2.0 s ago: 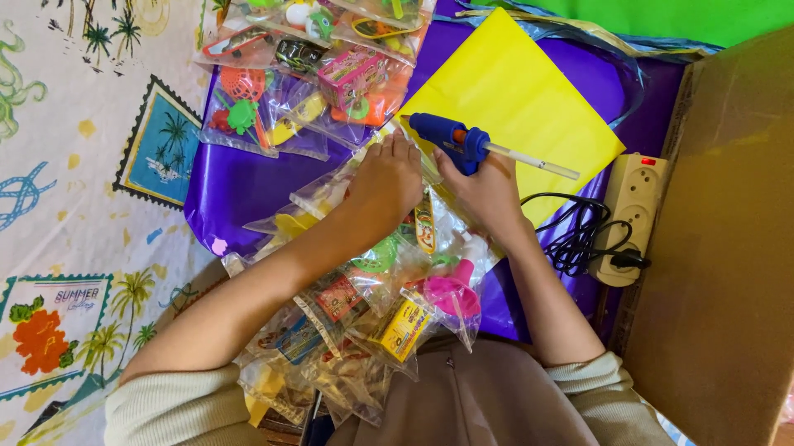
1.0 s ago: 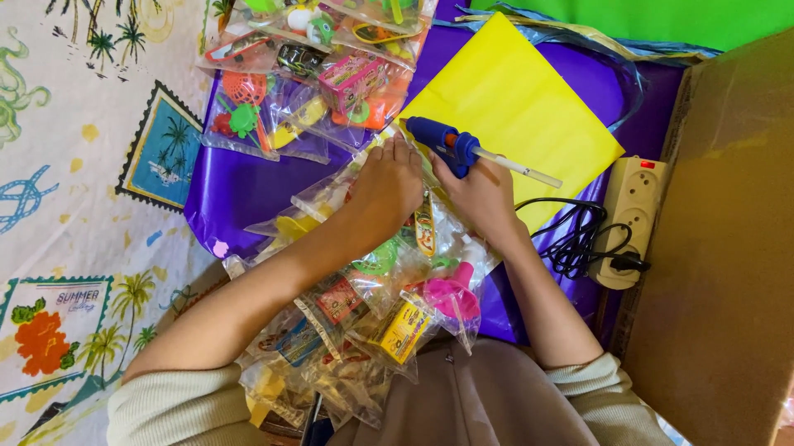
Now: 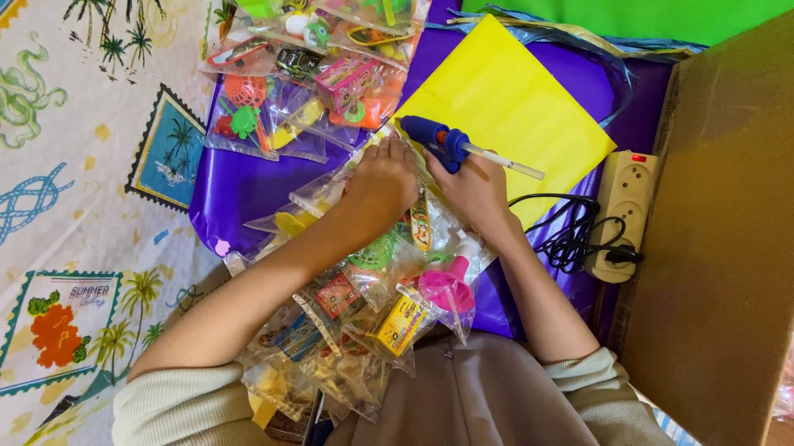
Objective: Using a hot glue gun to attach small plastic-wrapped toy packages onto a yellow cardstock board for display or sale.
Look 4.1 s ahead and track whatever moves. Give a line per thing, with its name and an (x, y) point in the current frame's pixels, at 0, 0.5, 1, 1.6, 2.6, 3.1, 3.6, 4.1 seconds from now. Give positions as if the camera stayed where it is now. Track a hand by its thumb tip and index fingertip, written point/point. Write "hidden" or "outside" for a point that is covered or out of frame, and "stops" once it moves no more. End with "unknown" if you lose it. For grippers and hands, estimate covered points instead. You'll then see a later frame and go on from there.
blue hot glue gun: (440, 140) (440, 142) (444, 145) (441, 146) (454, 127) (449, 133) stops
left hand: (408, 169)/(406, 146) (409, 167)/(406, 144) (410, 169)/(407, 144) (408, 165)/(405, 142) (414, 172)/(406, 142) (410, 184)/(404, 138) stops
right hand: (424, 154)/(444, 151) (426, 156)/(445, 153) (425, 158)/(447, 153) (425, 162)/(458, 171) (434, 162)/(453, 148) (437, 167)/(448, 152) (438, 168)/(449, 147) (438, 169)/(450, 143)

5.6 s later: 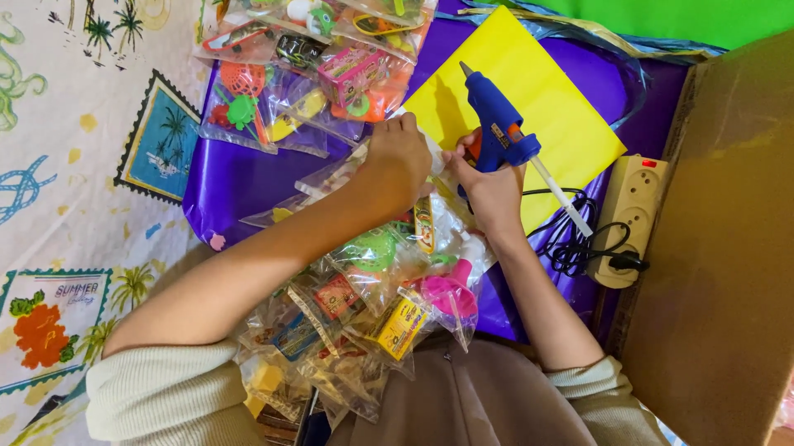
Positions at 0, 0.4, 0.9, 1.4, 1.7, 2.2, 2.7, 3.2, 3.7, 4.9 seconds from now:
blue hot glue gun: (498, 124) (501, 125) (501, 134) (481, 150) (479, 154) (466, 159) stops
left hand: (429, 184)/(407, 139) (429, 169)/(408, 144) (423, 155)/(404, 140) (414, 142)/(399, 139) stops
right hand: (444, 153)/(464, 144) (451, 148)/(466, 144) (482, 146)/(478, 158) (468, 167)/(487, 174) (465, 175)/(488, 182) (453, 179)/(480, 194) (447, 183)/(475, 199) (451, 178)/(471, 194) (449, 181)/(468, 196) (459, 184)/(469, 190)

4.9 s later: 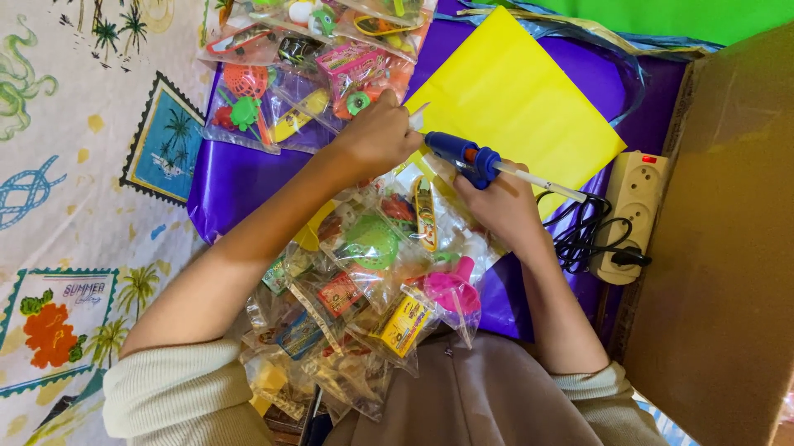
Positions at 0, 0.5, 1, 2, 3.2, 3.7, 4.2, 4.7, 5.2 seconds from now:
blue hot glue gun: (465, 156) (469, 159) (484, 159) (518, 132) (522, 139) (515, 167) (474, 158) (469, 154) (467, 156)
clear toy packet with orange box: hidden hidden hidden (356, 166) (353, 168) (331, 160) stops
left hand: (411, 139)/(397, 135) (410, 137)/(398, 134) (413, 141)/(399, 136) (417, 161)/(411, 124) (432, 153)/(417, 118) (419, 125)/(409, 126) stops
right hand: (456, 178)/(466, 185) (460, 182)/(470, 179) (480, 187)/(498, 183) (502, 148)/(514, 147) (503, 155)/(509, 159) (491, 186)/(514, 201) (454, 172)/(479, 191) (450, 171)/(471, 175) (449, 170)/(468, 177)

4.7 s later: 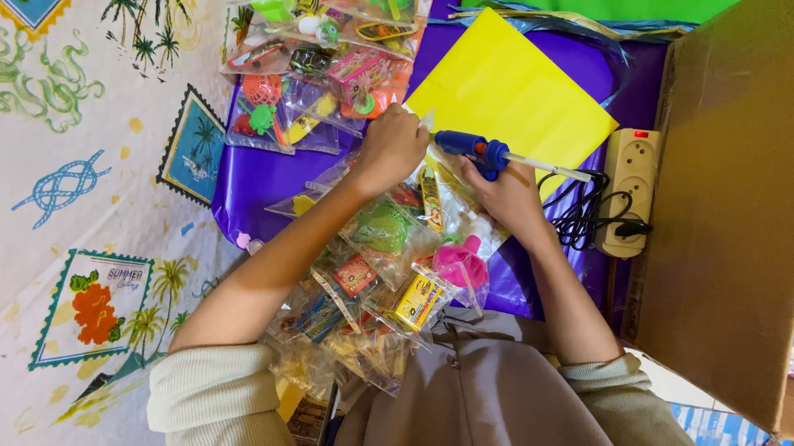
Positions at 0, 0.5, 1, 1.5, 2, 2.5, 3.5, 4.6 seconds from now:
blue hot glue gun: (474, 150) (473, 151) (477, 154) (480, 156) (483, 155) (516, 149) (513, 151) (497, 172)
clear toy packet with orange box: (350, 170) (351, 168) (350, 169) (349, 170) (349, 171) (364, 172) (371, 180) (364, 170)
left hand: (423, 130)/(412, 137) (422, 130)/(413, 135) (422, 130)/(413, 135) (421, 129)/(413, 133) (422, 132)/(414, 134) (422, 163)/(419, 135) (424, 182)/(429, 154) (425, 136)/(420, 147)
right hand: (458, 165)/(478, 170) (457, 165)/(475, 172) (461, 166)/(477, 172) (461, 168)/(481, 180) (467, 170)/(485, 177) (491, 158)/(508, 161) (491, 158)/(503, 161) (477, 185)/(500, 190)

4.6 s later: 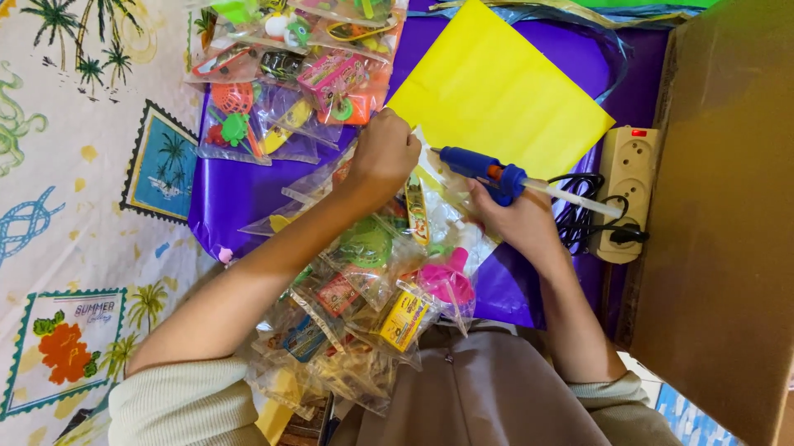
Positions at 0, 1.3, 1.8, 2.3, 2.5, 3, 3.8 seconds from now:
blue hot glue gun: (486, 172) (473, 169) (474, 169) (477, 169) (480, 169) (519, 153) (509, 164)
left hand: (409, 135)/(405, 146) (411, 135)/(407, 148) (411, 135)/(405, 147) (411, 134)/(407, 148) (411, 135)/(406, 148) (419, 170)/(413, 156) (420, 169)/(418, 151)
right hand: (465, 188)/(490, 190) (455, 183)/(473, 183) (456, 184)/(476, 184) (462, 184)/(477, 177) (463, 184)/(480, 177) (498, 165)/(510, 171) (485, 171)/(495, 201)

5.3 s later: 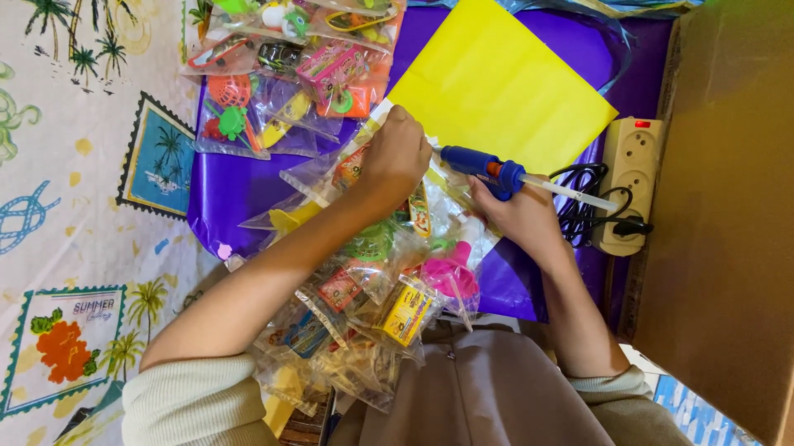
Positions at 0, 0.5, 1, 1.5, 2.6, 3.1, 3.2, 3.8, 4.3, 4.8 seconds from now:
blue hot glue gun: (486, 168) (487, 168) (493, 169) (516, 149) (520, 200) stops
clear toy packet with orange box: (354, 167) (354, 165) (352, 165) (355, 171) (370, 163) stops
left hand: (421, 138)/(409, 128) (423, 139)/(412, 132) (424, 149)/(421, 149) (427, 159)/(424, 149) (436, 198)/(426, 173) (417, 349)/(416, 306) (432, 375)/(432, 328) (534, 362)/(548, 319) (727, 355)/outside (757, 334)/(793, 312)
right hand: (467, 185)/(485, 186) (469, 184)/(487, 188) (471, 184)/(489, 186) (491, 169)/(501, 163) (544, 253)/(545, 202) unknown

